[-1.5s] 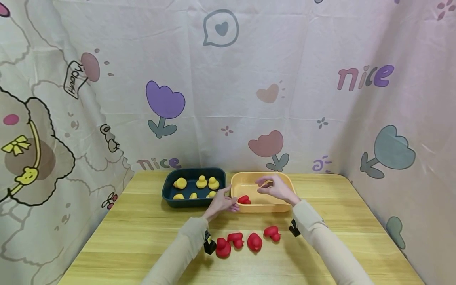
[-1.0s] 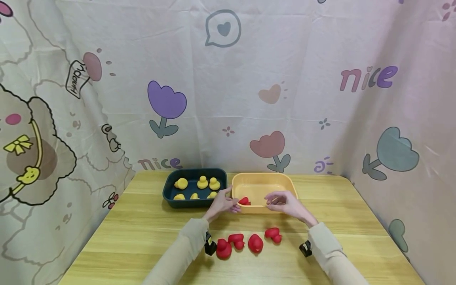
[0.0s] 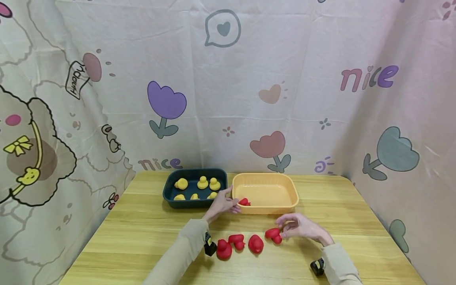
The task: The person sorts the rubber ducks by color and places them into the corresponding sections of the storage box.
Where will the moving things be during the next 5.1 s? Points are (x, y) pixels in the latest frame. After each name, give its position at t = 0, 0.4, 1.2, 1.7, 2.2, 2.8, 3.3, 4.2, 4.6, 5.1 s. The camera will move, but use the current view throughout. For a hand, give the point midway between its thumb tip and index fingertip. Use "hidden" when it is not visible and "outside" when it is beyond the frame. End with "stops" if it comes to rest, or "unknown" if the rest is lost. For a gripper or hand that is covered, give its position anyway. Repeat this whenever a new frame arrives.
red rubber duck: (274, 235) (273, 234) (273, 234) (274, 234) (275, 233) (274, 230) (274, 224) (274, 206) (274, 195) (271, 185)
right hand: (277, 233) (275, 235) (271, 238) (272, 239) (273, 238) (271, 234) (271, 228) (273, 206) (272, 192) (269, 183)

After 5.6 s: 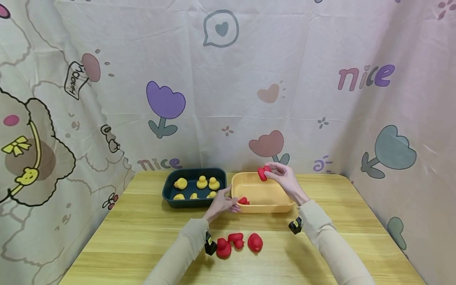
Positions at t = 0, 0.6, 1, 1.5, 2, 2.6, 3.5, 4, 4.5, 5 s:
red rubber duck: (264, 173) (255, 171) (253, 174) (250, 178) (247, 179) (242, 188) stops
right hand: (261, 170) (252, 170) (249, 174) (245, 178) (243, 179) (247, 180) (261, 227) (257, 239) (253, 246) (253, 249)

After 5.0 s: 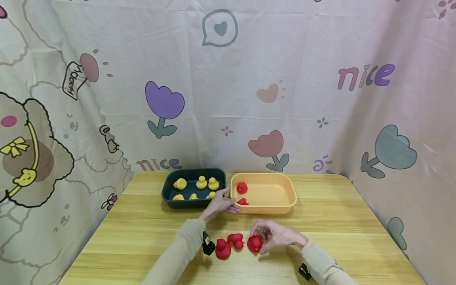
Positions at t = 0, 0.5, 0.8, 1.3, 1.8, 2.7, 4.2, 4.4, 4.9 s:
red rubber duck: (254, 243) (255, 243) (255, 243) (255, 243) (254, 240) (252, 230) (261, 191) (262, 186) (261, 176)
right hand: (252, 250) (250, 251) (250, 252) (251, 250) (249, 248) (249, 235) (256, 193) (258, 188) (256, 177)

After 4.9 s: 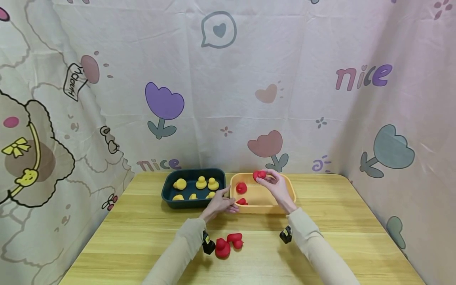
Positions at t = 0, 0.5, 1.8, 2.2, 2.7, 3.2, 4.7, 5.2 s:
red rubber duck: (259, 176) (257, 171) (255, 178) (245, 195) stops
right hand: (255, 177) (252, 173) (250, 180) (251, 180) (253, 180) (255, 186) (250, 213) (241, 227)

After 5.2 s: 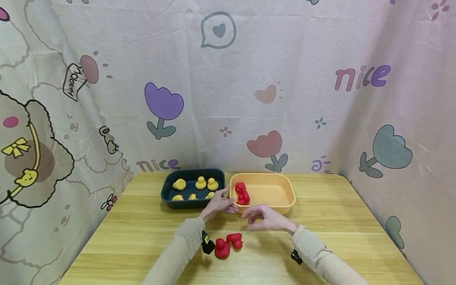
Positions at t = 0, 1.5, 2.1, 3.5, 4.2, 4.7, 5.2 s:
red rubber duck: (234, 240) (235, 240) (235, 240) (241, 222) (244, 206) (247, 195) (254, 185)
right hand: (241, 227) (230, 244) (227, 244) (234, 225) (238, 207) (242, 196) (249, 185)

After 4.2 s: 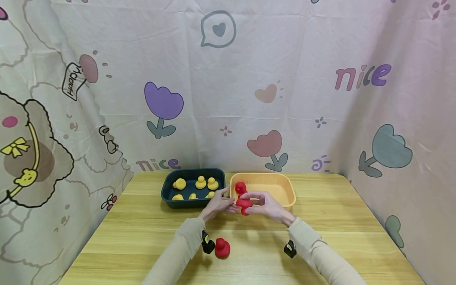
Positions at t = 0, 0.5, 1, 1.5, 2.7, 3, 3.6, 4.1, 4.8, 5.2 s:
red rubber duck: (244, 206) (247, 195) (254, 185) (258, 177) (262, 177) (261, 178) (266, 197) stops
right hand: (238, 207) (242, 195) (249, 184) (256, 177) (258, 178) (257, 179) (257, 178) (257, 182) (253, 200) (239, 218)

